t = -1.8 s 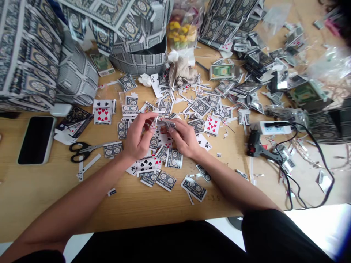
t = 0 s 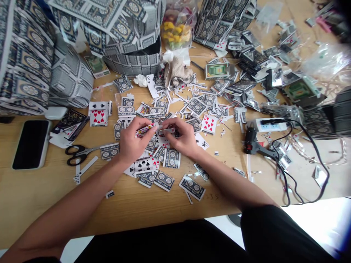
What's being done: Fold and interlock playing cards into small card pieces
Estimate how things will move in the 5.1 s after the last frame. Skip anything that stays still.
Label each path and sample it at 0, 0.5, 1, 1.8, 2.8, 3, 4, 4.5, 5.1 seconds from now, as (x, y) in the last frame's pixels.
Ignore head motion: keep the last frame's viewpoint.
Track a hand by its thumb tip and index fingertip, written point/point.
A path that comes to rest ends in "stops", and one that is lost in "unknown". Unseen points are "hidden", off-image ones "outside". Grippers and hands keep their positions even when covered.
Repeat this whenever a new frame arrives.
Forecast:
folded face card piece: (145, 130) (143, 129) (144, 131) (146, 131) (141, 123) (139, 122) (140, 123) stops
left hand: (156, 128)/(151, 124) (153, 126)/(150, 122) (150, 126)/(155, 126) (157, 129)/(156, 129) (149, 125)/(141, 111) (148, 122)/(142, 114) (149, 123)/(142, 114) (147, 122)/(147, 122) (148, 122)/(146, 121)
right hand: (167, 134)/(163, 126) (162, 130)/(164, 124) (164, 133)/(163, 121) (169, 123)/(166, 125) (169, 123)/(166, 122) (171, 122)/(166, 123) (167, 124)/(165, 123) (161, 134)/(161, 122) (161, 130)/(163, 121)

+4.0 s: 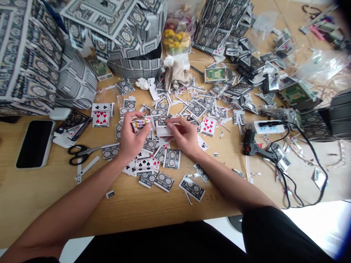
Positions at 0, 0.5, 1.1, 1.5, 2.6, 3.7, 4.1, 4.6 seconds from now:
left hand: (150, 124)/(143, 115) (148, 123)/(148, 123) stops
right hand: (167, 125)/(166, 124) (161, 135)/(162, 123) (162, 131)/(163, 123) stops

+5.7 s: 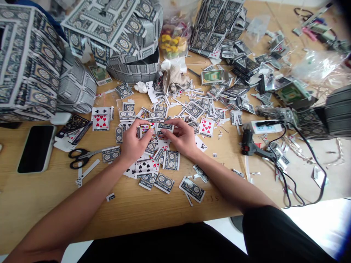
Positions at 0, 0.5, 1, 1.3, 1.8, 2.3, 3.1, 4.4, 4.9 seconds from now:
folded face card piece: (146, 129) (148, 130) (148, 130) (148, 130) (148, 130) (148, 130) (148, 131) (153, 131) (156, 130)
left hand: (152, 130)/(148, 125) (153, 130)/(149, 126) (153, 130)/(149, 126) (154, 130)/(150, 127) (153, 130)/(150, 129) (154, 131)/(150, 129) (156, 131)/(151, 128) (156, 133)/(156, 129) (160, 136)/(159, 129)
right hand: (162, 131)/(164, 125) (162, 131)/(164, 125) (161, 131)/(164, 125) (161, 132)/(164, 125) (161, 132)/(164, 125) (161, 131)/(164, 125) (160, 141)/(164, 133) (157, 146)/(166, 136) (158, 143)/(166, 134)

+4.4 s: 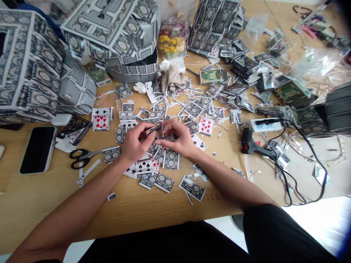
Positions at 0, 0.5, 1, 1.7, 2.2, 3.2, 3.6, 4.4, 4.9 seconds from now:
right hand: (156, 145)/(165, 135) (157, 143)/(165, 133) (157, 137)/(162, 123) (159, 134)/(159, 123) (157, 139)/(156, 123) stops

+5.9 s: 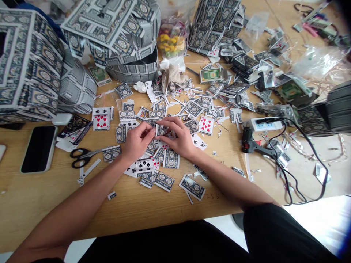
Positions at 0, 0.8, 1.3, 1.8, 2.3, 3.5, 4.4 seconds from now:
right hand: (156, 138)/(156, 123) (159, 135)/(157, 121) (160, 133)/(158, 122) (163, 131)/(158, 122) (162, 130)/(159, 123) (164, 130)/(158, 124) (162, 131)/(162, 130)

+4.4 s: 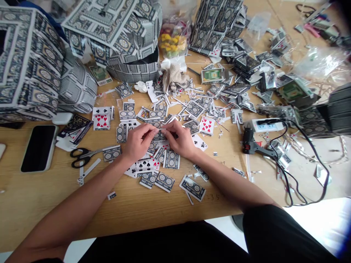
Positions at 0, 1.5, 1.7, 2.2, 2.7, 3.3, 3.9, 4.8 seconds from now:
folded red heart card piece: (161, 131) (156, 128) (157, 120) (158, 128) (161, 129) (161, 128) (163, 130) (168, 129)
left hand: (157, 130)/(157, 134) (143, 132)/(150, 126) (148, 129)/(150, 123) (160, 135)/(158, 117) (160, 137)/(162, 119) (162, 135)/(159, 121) (163, 137)/(161, 125) (159, 136)/(154, 122)
right hand: (162, 131)/(163, 130) (159, 134)/(154, 124) (163, 129)/(160, 119) (163, 139)/(160, 129) (162, 136)/(163, 126) (166, 136)/(161, 130) (163, 135)/(164, 132) (167, 131)/(171, 125)

